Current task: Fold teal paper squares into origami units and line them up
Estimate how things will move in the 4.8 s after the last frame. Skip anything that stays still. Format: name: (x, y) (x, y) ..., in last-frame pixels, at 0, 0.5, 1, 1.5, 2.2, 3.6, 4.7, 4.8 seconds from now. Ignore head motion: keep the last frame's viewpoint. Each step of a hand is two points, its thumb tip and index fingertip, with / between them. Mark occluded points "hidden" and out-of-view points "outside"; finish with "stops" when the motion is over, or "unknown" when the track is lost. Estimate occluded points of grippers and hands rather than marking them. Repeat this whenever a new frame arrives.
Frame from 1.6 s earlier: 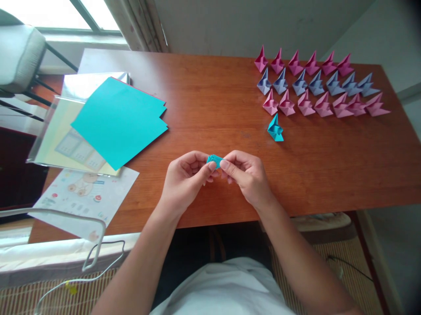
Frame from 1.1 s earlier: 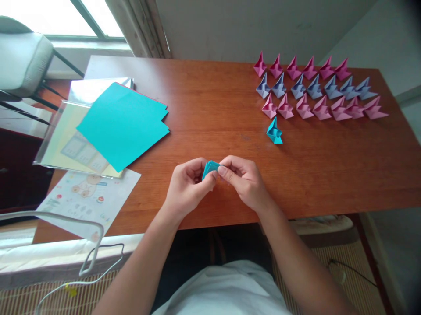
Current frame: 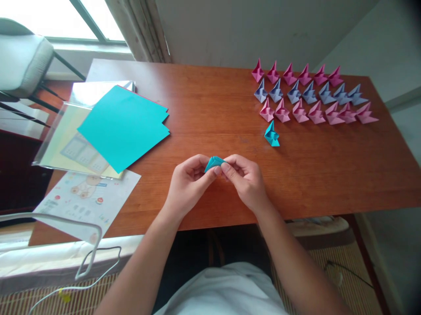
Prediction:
teal origami boat: (214, 164) (212, 164) (216, 162) (219, 166) (217, 168) (221, 167) (228, 163) (227, 163)
left hand: (229, 171)/(220, 172) (218, 168)/(211, 166) (219, 167)/(212, 162) (220, 171)/(217, 167) (218, 172)/(216, 172) (212, 167)/(217, 168) (211, 166)/(215, 165) (210, 166)/(215, 165)
right hand: (223, 165)/(221, 173) (218, 169)/(217, 171) (223, 164)/(219, 165) (223, 167)/(220, 169) (221, 168)/(220, 174) (234, 166)/(230, 169) (248, 166)/(245, 167) (246, 165)/(243, 167)

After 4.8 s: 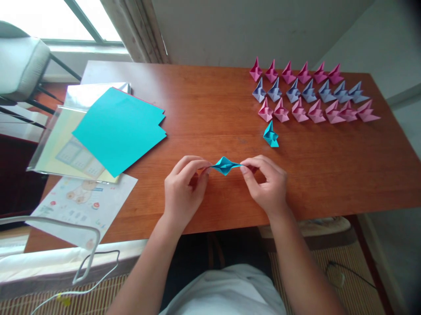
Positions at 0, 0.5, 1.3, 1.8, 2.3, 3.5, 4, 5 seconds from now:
teal origami boat: (224, 165) (223, 165) (242, 151) (292, 134) stops
right hand: (244, 168)/(240, 169) (240, 170)/(236, 165) (261, 165)/(259, 167) (301, 149)/(298, 151) (296, 148)/(294, 150) (297, 147)/(294, 151) (295, 146)/(293, 153) (280, 118)/(292, 99)

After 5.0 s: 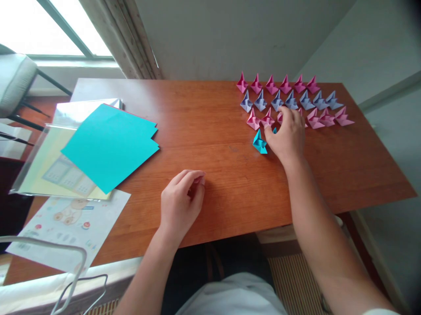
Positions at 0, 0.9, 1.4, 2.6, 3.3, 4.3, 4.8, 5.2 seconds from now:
teal paper square: (109, 147) (109, 147) (109, 147) (109, 147) (105, 137) (201, 184) (207, 189) (211, 192)
left hand: (201, 181)/(206, 179) (201, 181)/(206, 179) (201, 181)/(206, 179) (143, 161)/(136, 147) (122, 150)/(114, 150) (179, 209)/(190, 206) (175, 206)/(181, 204) (183, 209)/(183, 212)
right hand: (268, 127)/(276, 109) (271, 128)/(274, 111) (310, 121)/(302, 118) (239, 188)/(242, 200) (239, 188)/(241, 199) (256, 186)/(252, 172) (245, 202)/(245, 176) (242, 194)/(242, 200)

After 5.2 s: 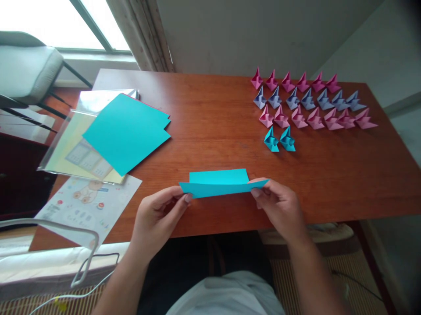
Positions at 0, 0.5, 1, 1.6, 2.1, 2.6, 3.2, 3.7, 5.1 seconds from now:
teal paper square: (220, 184) (222, 185) (225, 180) (225, 177) (226, 174) (225, 174) (224, 175) (221, 171) (221, 174)
left hand: (191, 198)/(190, 202) (197, 199)/(195, 205) (215, 224)/(231, 205) (245, 220)/(243, 192) (245, 214)/(242, 184) (243, 211)/(241, 185) (219, 184)/(213, 151) (210, 177)/(200, 145) (207, 173)/(202, 169)
right hand: (250, 190)/(249, 196) (253, 192)/(252, 197) (248, 183)/(249, 192) (249, 175)/(248, 175) (260, 173)/(256, 165) (248, 174)/(251, 172) (249, 174)/(248, 172) (254, 173)/(255, 167) (248, 165)/(252, 159)

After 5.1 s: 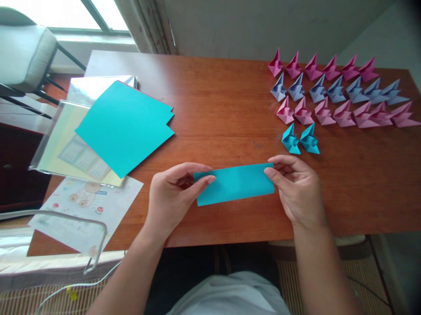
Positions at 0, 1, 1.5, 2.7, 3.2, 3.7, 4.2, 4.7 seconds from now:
teal paper square: (235, 183) (234, 183) (233, 185) (233, 183) (232, 182) (229, 181) (231, 183) (230, 176)
left hand: (216, 179)/(210, 173) (215, 178)/(209, 172) (209, 178)/(209, 173) (209, 177)/(207, 172) (209, 176)/(205, 170) (208, 172)/(202, 174) (210, 175)/(203, 177) (209, 166)/(210, 159)
right hand: (264, 169)/(268, 161) (263, 169)/(267, 161) (263, 171)/(269, 165) (262, 171)/(270, 162) (262, 169)/(267, 162) (259, 171)/(258, 165) (260, 173)/(259, 168) (255, 164)/(249, 162)

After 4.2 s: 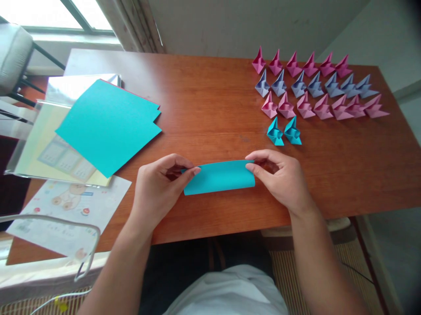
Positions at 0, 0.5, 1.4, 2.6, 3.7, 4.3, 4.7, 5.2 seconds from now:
teal paper square: (219, 177) (219, 170) (220, 168) (216, 168) stops
left hand: (199, 170)/(192, 172) (197, 162)/(199, 155) (207, 164)/(212, 167) (232, 233)/(221, 175) (198, 231)/(186, 187) (237, 236)/(218, 187) (239, 227)/(220, 185) (209, 222)/(190, 183)
right hand: (247, 166)/(245, 161) (243, 157)/(236, 156) (235, 160)/(229, 167) (249, 200)/(238, 176) (238, 202)/(228, 181) (237, 201)/(224, 182) (250, 191)/(244, 178) (247, 181)/(238, 175)

